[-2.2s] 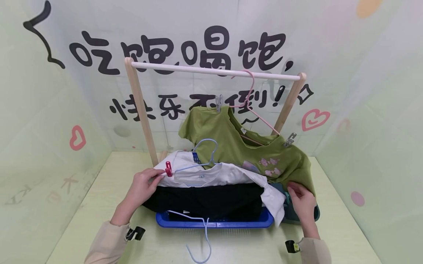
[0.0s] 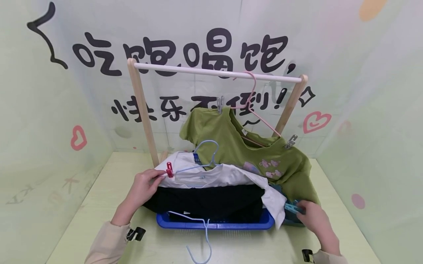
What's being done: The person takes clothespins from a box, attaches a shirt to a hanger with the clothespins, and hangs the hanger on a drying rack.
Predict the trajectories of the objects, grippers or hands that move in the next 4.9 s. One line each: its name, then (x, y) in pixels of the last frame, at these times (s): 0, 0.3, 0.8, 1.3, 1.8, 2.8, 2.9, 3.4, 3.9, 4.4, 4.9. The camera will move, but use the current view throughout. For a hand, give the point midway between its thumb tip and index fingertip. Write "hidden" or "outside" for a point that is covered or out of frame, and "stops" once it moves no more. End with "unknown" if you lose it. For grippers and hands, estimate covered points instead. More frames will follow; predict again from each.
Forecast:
white T-shirt: (219, 177) (219, 178) (219, 179) (218, 177) (218, 178) (217, 178) (217, 178) (216, 178) (215, 179) (212, 177) (215, 170)
light blue wire hanger: (212, 164) (212, 164) (212, 165) (212, 164) (212, 164) (212, 165) (212, 165) (212, 167) (212, 166) (217, 155) (223, 136)
red clothespin: (170, 169) (170, 170) (169, 170) (170, 170) (169, 171) (169, 171) (169, 170) (169, 172) (169, 170) (172, 156) (178, 136)
turquoise clothespin: (293, 208) (289, 205) (271, 183) (254, 170) (244, 169) (241, 169) (241, 169) (242, 170) (243, 171) (250, 163) (258, 149)
left hand: (159, 176) (159, 176) (159, 177) (159, 176) (158, 176) (158, 176) (158, 176) (158, 177) (159, 175) (161, 162) (167, 143)
right hand: (291, 211) (287, 207) (268, 184) (252, 171) (241, 169) (237, 166) (237, 168) (239, 175) (241, 175) (247, 169) (256, 156)

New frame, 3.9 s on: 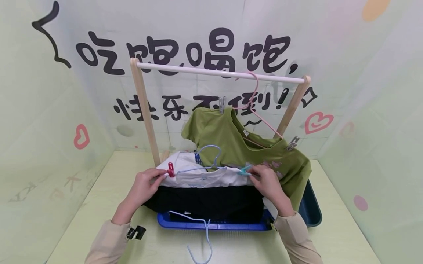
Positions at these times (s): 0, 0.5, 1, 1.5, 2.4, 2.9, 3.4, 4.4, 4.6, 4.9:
white T-shirt: (217, 179) (214, 177) (217, 170) (223, 162) (226, 149) (225, 153) stops
light blue wire hanger: (213, 166) (219, 155) (225, 137) (234, 121) (239, 96) (234, 105) stops
red clothespin: (171, 169) (174, 156) (180, 136) (188, 119) (193, 93) (192, 101) (192, 103) (198, 101) stops
turquoise clothespin: (245, 171) (252, 163) (260, 149) (268, 138) (273, 114) (265, 123) stops
left hand: (161, 175) (163, 162) (170, 143) (178, 125) (184, 98) (183, 105) (183, 108) (179, 123) (175, 132) (170, 149)
right hand: (242, 175) (249, 169) (258, 156) (265, 146) (269, 122) (262, 131) (259, 133) (273, 146) (276, 151) (285, 159)

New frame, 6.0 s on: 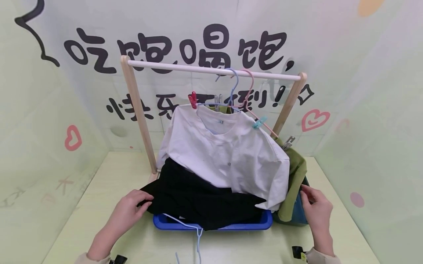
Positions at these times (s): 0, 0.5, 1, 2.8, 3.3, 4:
light blue wire hanger: (199, 230) (199, 230) (199, 230) (203, 214) (204, 200) (205, 183)
right hand: (296, 189) (289, 200) (285, 205) (289, 199) (299, 202) (304, 200)

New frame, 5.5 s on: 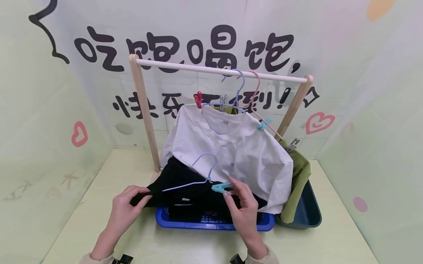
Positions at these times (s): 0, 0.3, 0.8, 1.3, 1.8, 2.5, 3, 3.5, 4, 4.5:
black printed T-shirt: (206, 199) (205, 200) (194, 202) (212, 201) (212, 200) (211, 200) (195, 201) (205, 200) stops
turquoise clothespin: (222, 188) (210, 188) (191, 188) (164, 185) (157, 191) stops
right hand: (221, 186) (209, 184) (189, 184) (159, 182) (149, 187) (153, 184) (181, 187) (217, 190) (252, 198) (277, 204)

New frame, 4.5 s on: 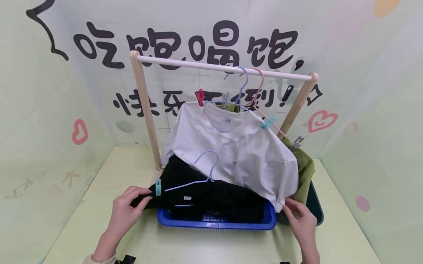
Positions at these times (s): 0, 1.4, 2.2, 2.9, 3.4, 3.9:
red clothespin: hidden hidden (296, 210) (263, 198) (243, 186) (233, 182)
right hand: (279, 203) (277, 207) (288, 208) (257, 197) (239, 184) (229, 179)

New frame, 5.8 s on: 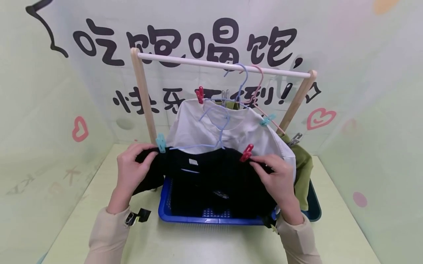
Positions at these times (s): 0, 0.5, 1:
black printed T-shirt: (211, 185) (217, 165) (220, 156)
light blue wire hanger: (219, 144) (231, 109) (238, 94)
turquoise clothespin: (161, 143) (174, 104) (182, 87)
red clothespin: (247, 153) (260, 120) (263, 102)
left hand: (151, 149) (163, 113) (170, 94)
right hand: (245, 161) (258, 129) (260, 111)

